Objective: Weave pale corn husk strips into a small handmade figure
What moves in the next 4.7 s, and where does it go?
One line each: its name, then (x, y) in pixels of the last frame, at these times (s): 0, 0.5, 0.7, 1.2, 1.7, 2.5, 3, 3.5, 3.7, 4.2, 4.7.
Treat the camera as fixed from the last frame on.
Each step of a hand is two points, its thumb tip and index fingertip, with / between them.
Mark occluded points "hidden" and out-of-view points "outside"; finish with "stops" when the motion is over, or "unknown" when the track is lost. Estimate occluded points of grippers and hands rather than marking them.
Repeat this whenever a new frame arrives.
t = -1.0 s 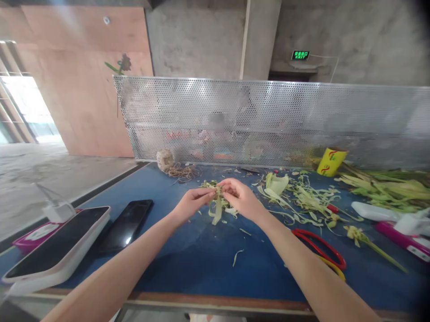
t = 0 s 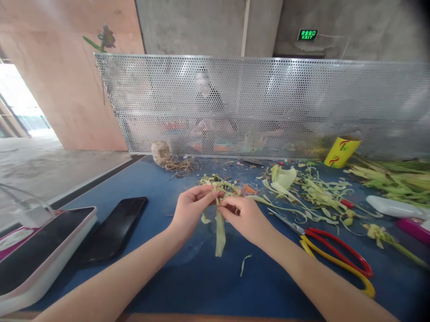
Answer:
pale woven corn husk strips: (218, 204) (222, 206) (224, 207) (227, 205) (227, 205) (228, 207) (221, 204) (220, 203) (217, 196) (218, 203) (222, 203)
left hand: (219, 192)/(217, 190) (230, 202)/(229, 205) (231, 207)/(231, 209) (229, 206)/(230, 209) (230, 203)/(233, 205) (234, 210)/(234, 215) (226, 203)/(229, 206) (223, 198)/(226, 202) (216, 188)/(224, 188) (221, 198)/(223, 194) (223, 198)/(226, 194)
right hand: (221, 211)/(224, 220) (227, 192)/(234, 208) (225, 195)/(229, 207) (232, 188)/(236, 211) (232, 187)/(237, 212) (235, 189)/(243, 198) (226, 199)/(225, 204) (232, 199)/(236, 201) (230, 198)/(233, 197) (221, 212)/(221, 216) (228, 204)/(228, 205)

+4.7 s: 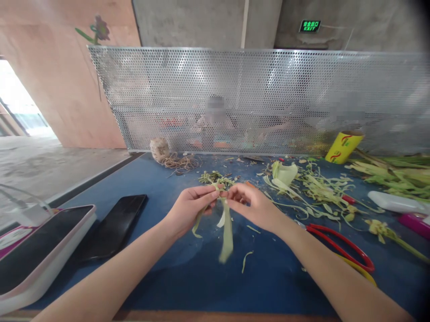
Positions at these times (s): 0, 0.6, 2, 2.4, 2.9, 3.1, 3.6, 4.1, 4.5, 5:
left hand: (223, 196)/(226, 191) (231, 213)/(222, 197) (231, 208)/(220, 180) (231, 213)/(216, 175) (223, 199)/(214, 171) (219, 198)/(217, 174) (219, 198)/(218, 176) (218, 199)/(216, 174) (215, 195)/(212, 174) (219, 197)/(219, 180)
right hand: (228, 201)/(229, 203) (225, 196)/(222, 193) (228, 193)/(229, 196) (231, 192)/(237, 199) (228, 193)/(230, 192) (221, 205)/(225, 200) (226, 199)/(230, 201) (224, 198)/(227, 202) (235, 186)/(225, 189) (231, 191)/(223, 185)

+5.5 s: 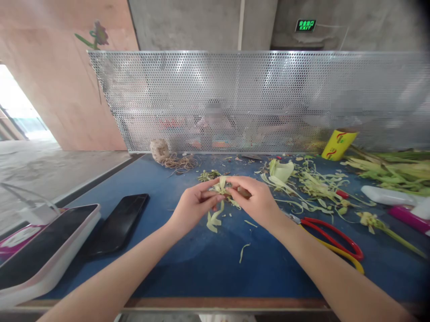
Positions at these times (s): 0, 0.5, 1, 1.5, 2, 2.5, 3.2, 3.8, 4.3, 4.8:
pale woven corn husk strips: (221, 191) (220, 195) (207, 193) (214, 192) (219, 191) (222, 190) (212, 188) (225, 194) (223, 194) (227, 206)
left hand: (223, 198)/(223, 181) (226, 194)/(229, 201) (209, 179)/(212, 178) (216, 187)/(217, 183) (218, 191)/(219, 187) (218, 193)/(219, 188) (212, 186)/(208, 187) (227, 206)/(224, 203) (227, 205)/(222, 203) (226, 212)/(225, 209)
right hand: (231, 190)/(223, 185) (233, 189)/(225, 182) (216, 210)/(197, 213) (226, 198)/(217, 195) (228, 192)/(228, 196) (227, 188)/(231, 192) (223, 210)/(215, 209) (227, 193)/(231, 195) (223, 196)/(228, 194) (233, 192)/(223, 195)

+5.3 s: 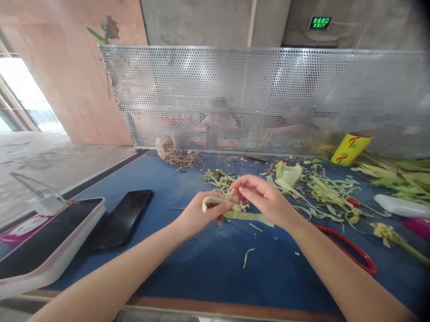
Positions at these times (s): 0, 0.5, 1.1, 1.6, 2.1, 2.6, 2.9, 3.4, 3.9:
left hand: (236, 206)/(233, 211) (235, 216)/(236, 221) (235, 214)/(233, 222) (237, 218)/(236, 226) (232, 226)/(237, 228) (239, 215)/(238, 224) (238, 211)/(237, 217) (233, 209)/(235, 213) (232, 204)/(236, 212)
right hand: (241, 189)/(234, 191) (232, 201)/(235, 209) (243, 186)/(241, 186) (230, 198)/(231, 185) (228, 207)/(231, 209) (246, 189)/(240, 178) (236, 207)/(229, 207) (234, 209)/(234, 212) (236, 208)/(237, 215)

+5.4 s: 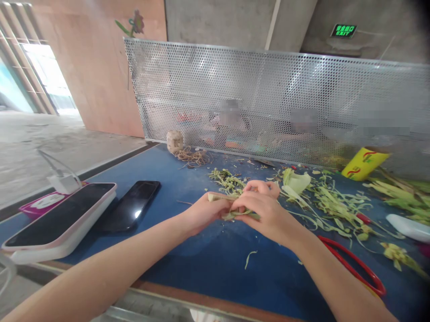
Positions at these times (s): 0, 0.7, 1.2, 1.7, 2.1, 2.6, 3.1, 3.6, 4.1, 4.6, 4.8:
pale woven corn husk strips: (234, 209) (233, 190) (227, 187) (235, 195) (243, 196) (232, 193) (230, 191) (236, 195) (237, 196) stops
left hand: (236, 207)/(241, 208) (231, 187)/(239, 192) (222, 182)/(233, 179) (238, 195)/(237, 193) (242, 203)/(239, 201) (239, 204)/(236, 192) (236, 199)/(234, 186) (230, 180)/(241, 185) (235, 187)/(239, 180) (240, 198)/(240, 185) (242, 203)/(243, 200)
right hand: (238, 216)/(233, 210) (226, 214)/(225, 228) (242, 207)/(247, 225) (243, 191)/(238, 196) (250, 186)/(249, 191) (236, 209)/(235, 194) (243, 206)/(240, 194) (242, 200)/(237, 191) (236, 197)/(233, 195) (241, 194)/(234, 192) (244, 189)/(238, 192)

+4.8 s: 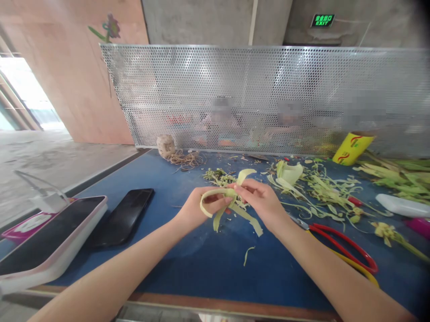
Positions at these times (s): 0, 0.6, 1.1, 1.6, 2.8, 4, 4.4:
pale woven corn husk strips: (231, 195) (228, 198) (225, 190) (218, 188) (232, 193) stops
left hand: (234, 202)/(235, 199) (234, 200)/(236, 202) (231, 194)/(235, 196) (226, 191)/(225, 187) (231, 207)/(240, 189) (232, 204)/(225, 187) (217, 182)/(220, 188)
right hand: (235, 188)/(229, 192) (234, 190)/(228, 198) (234, 193)/(226, 186) (235, 197)/(232, 210) (228, 197)/(239, 191) (234, 190)/(235, 190) (235, 189)/(235, 193)

